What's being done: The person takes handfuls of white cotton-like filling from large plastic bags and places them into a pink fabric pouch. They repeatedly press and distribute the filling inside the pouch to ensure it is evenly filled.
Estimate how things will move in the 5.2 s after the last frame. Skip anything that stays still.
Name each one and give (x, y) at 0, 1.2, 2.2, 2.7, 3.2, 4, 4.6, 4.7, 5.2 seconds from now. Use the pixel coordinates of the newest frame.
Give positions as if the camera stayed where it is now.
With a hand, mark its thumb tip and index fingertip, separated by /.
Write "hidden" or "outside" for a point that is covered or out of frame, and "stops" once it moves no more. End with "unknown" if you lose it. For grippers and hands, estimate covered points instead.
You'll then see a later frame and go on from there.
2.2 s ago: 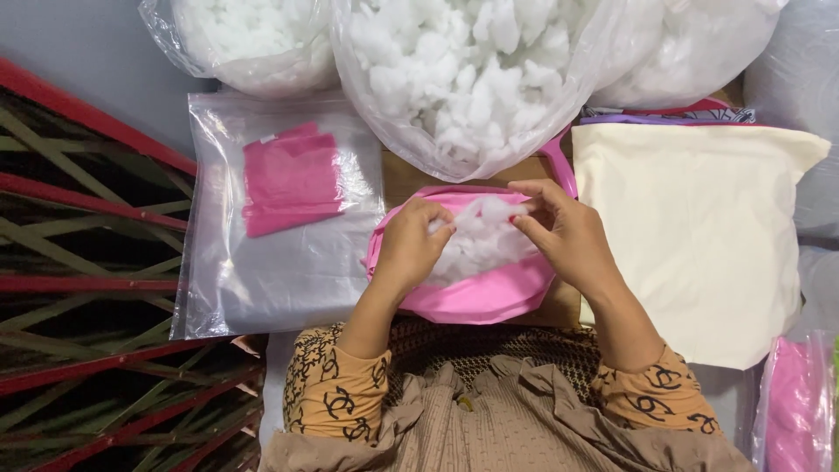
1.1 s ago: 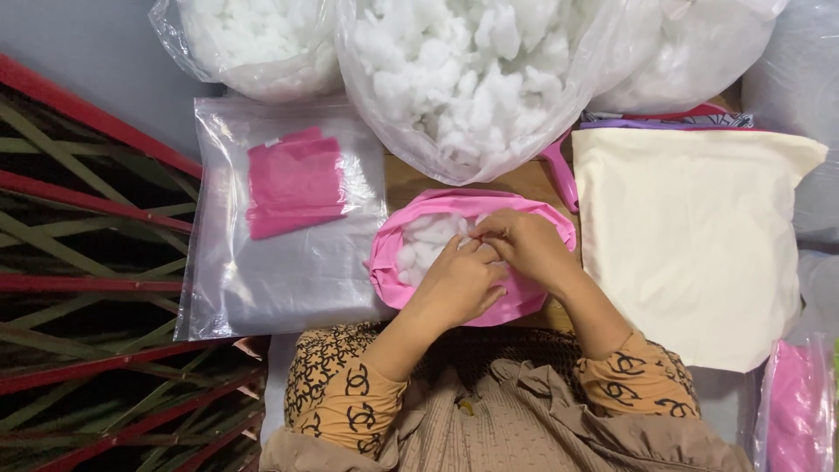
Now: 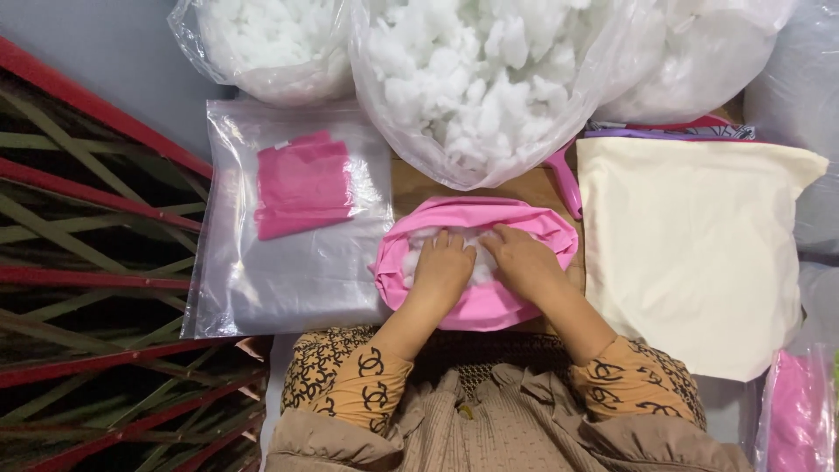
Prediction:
handful of white filling: hidden (513, 187) (483, 264) (490, 251) (481, 262) (484, 261) (476, 266) stops
left hand: (462, 266)/(466, 256) (479, 180)/(479, 165) (458, 271)/(474, 262) (479, 261)/(481, 231) (464, 290)/(464, 268) (473, 286)/(479, 252) (460, 230)/(455, 230) (440, 233)/(450, 220) (471, 267)/(474, 256)
right hand: (500, 272)/(485, 241) (534, 183)/(547, 169) (498, 275)/(488, 254) (494, 279)/(493, 242) (516, 291)/(496, 256) (507, 295)/(493, 243) (501, 275)/(490, 250) (502, 276)/(491, 262) (487, 274)/(478, 249)

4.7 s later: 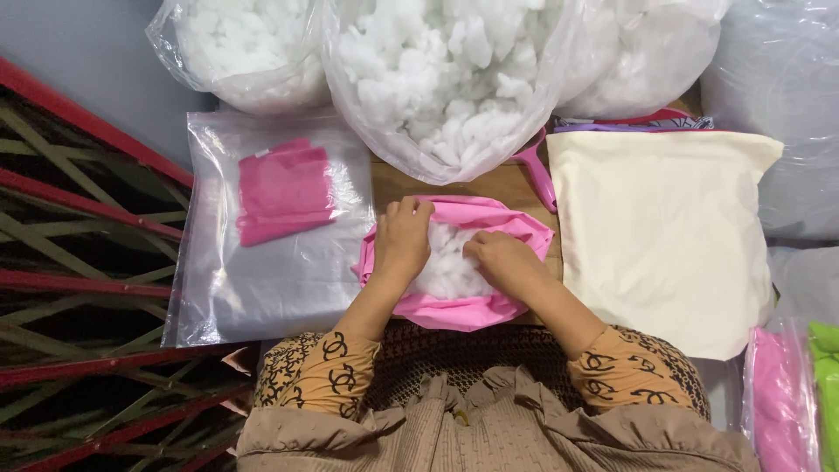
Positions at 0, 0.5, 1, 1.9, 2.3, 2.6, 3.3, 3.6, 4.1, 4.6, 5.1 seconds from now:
handful of white filling: (450, 262) (454, 259) (448, 258) (468, 254) (468, 254) (477, 247) (465, 245) (454, 243) (458, 246) (465, 250) (463, 256)
left hand: (419, 229)/(428, 216) (451, 260)/(454, 250) (396, 216)/(400, 216) (454, 257)/(451, 238) (441, 287)/(449, 244) (459, 247)/(459, 216) (434, 229)/(435, 210) (439, 234)/(440, 223) (433, 226)/(435, 219) (450, 259)/(452, 236) (450, 293)/(443, 241)
right hand: (483, 270)/(471, 257) (467, 267)/(458, 244) (491, 251)/(483, 225) (480, 252)/(471, 221) (504, 276)/(478, 229) (504, 233)/(496, 215) (497, 221)/(493, 199) (481, 249)/(468, 231) (487, 222)/(484, 208) (485, 251)/(470, 222) (496, 299)/(474, 233)

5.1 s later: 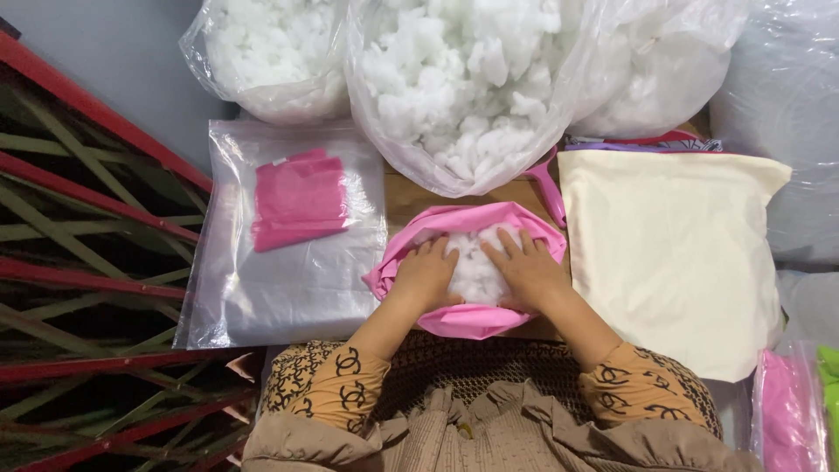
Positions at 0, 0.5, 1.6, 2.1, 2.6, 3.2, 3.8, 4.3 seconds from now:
handful of white filling: hidden hidden (496, 146) (471, 225) (475, 243) (473, 252) stops
left hand: (460, 302)/(454, 251) (465, 265)/(460, 244) (470, 131)/(471, 123) (488, 248)/(469, 191) (446, 215)/(434, 212) (469, 236)/(460, 219) (448, 232)/(440, 217) (441, 229)/(437, 218)
right hand: (505, 310)/(484, 245) (488, 273)/(480, 235) (522, 125)/(520, 114) (489, 229)/(486, 206) (530, 212)/(529, 185) (487, 233)/(483, 219) (485, 257)/(489, 216) (517, 234)/(517, 203)

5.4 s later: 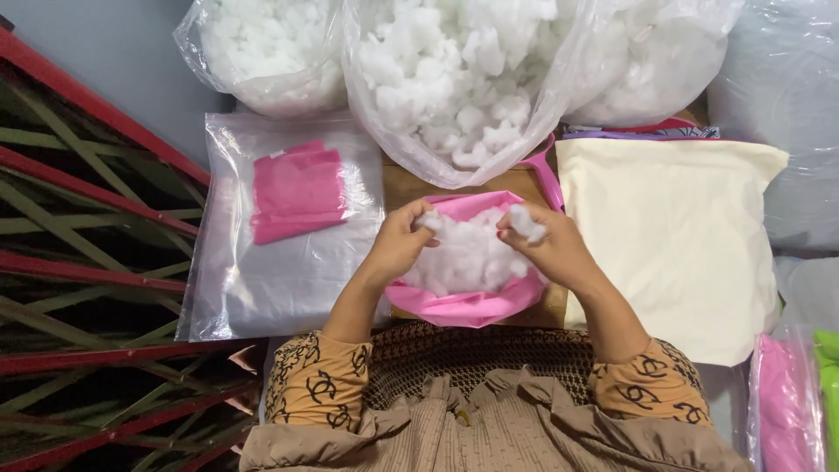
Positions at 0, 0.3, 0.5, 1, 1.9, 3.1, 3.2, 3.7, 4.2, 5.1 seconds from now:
handful of white filling: (469, 249) (465, 252) (459, 250) (480, 248) (471, 246) (465, 247) (468, 243) (472, 250) (488, 244) (478, 256)
left hand: (435, 231)/(441, 218) (445, 240)/(443, 227) (448, 223)/(447, 217) (475, 282)/(475, 259) (464, 277)/(470, 233) (435, 273)/(436, 249) (434, 268)/(435, 242) (448, 282)/(454, 243) (506, 269)/(493, 212) (452, 253)/(456, 240)
right hand: (497, 236)/(498, 227) (473, 261)/(476, 218) (474, 239)/(478, 224) (490, 276)/(481, 232) (490, 278)/(466, 242) (500, 263)/(487, 231) (507, 254)/(499, 223) (499, 262)/(485, 233) (512, 215)/(503, 185) (502, 233)/(494, 222)

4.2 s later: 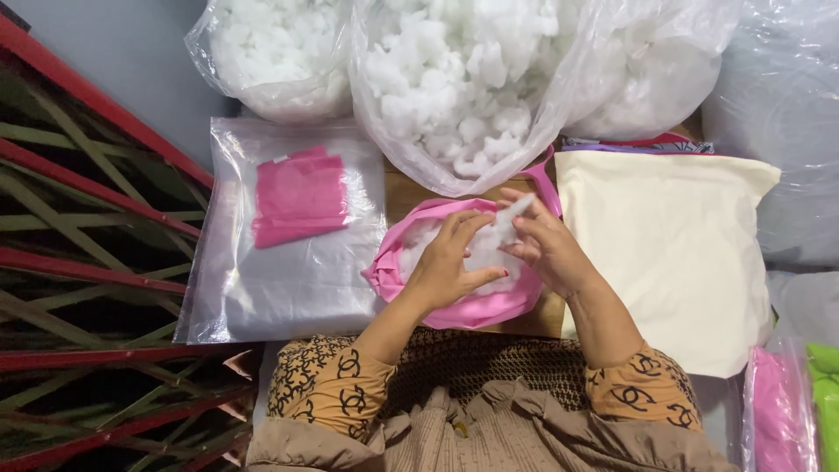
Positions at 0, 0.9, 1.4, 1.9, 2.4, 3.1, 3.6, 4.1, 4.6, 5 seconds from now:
pink fabric pouch: (461, 264) (461, 264) (461, 264) (461, 264) (461, 264) (461, 264) (461, 264) (470, 261) (485, 249) (486, 251)
handful of white filling: (488, 249) (478, 262) (462, 262) (471, 249) (462, 268) (459, 250) (454, 243) (479, 222) stops
left hand: (505, 274)/(493, 218) (452, 258)/(456, 245) (455, 281)/(457, 256) (473, 282)/(470, 253) (458, 305)/(452, 262) (431, 243)/(434, 224) (427, 256)/(435, 242) (394, 242)/(390, 231) (377, 225)/(379, 226) (408, 252)/(404, 247)
right hand: (512, 221)/(503, 192) (501, 239)/(494, 228) (474, 282)/(466, 249) (489, 278)/(471, 243) (469, 301)/(460, 253) (486, 271)/(470, 232) (468, 282)/(455, 250) (536, 237)/(538, 217) (576, 218)/(572, 205) (558, 220)/(556, 209)

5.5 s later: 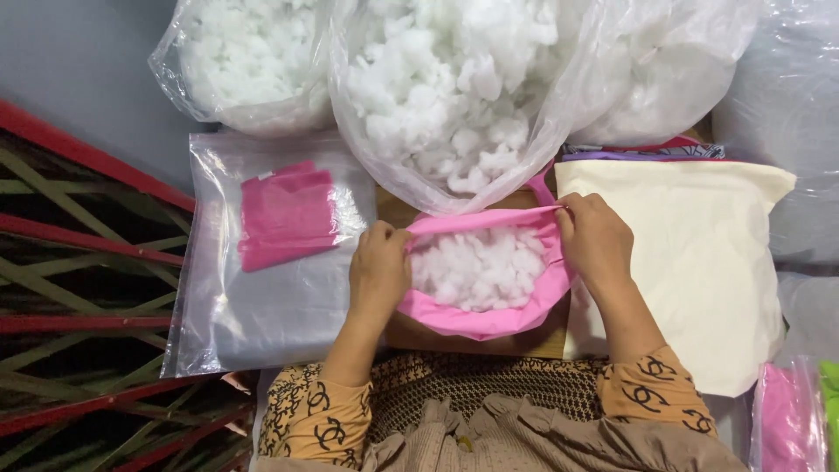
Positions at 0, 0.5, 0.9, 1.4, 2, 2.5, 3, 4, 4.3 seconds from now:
handful of white filling: hidden hidden hidden hidden hidden (448, 84) (454, 101) (424, 162) (473, 149)
left hand: (403, 258)/(407, 243) (458, 277)/(459, 274) (434, 272)/(436, 259) (448, 285)/(456, 252) (437, 151)/(432, 85) (433, 161)/(430, 103) (438, 128)/(433, 112) (410, 201)/(401, 162) (432, 158)/(432, 151)
right hand: (560, 212)/(559, 209) (497, 288)/(492, 270) (523, 284)/(513, 265) (485, 275)/(486, 235) (465, 139)/(464, 85) (468, 100)/(467, 103) (479, 121)/(481, 106) (452, 166)/(445, 154) (516, 136)/(511, 122)

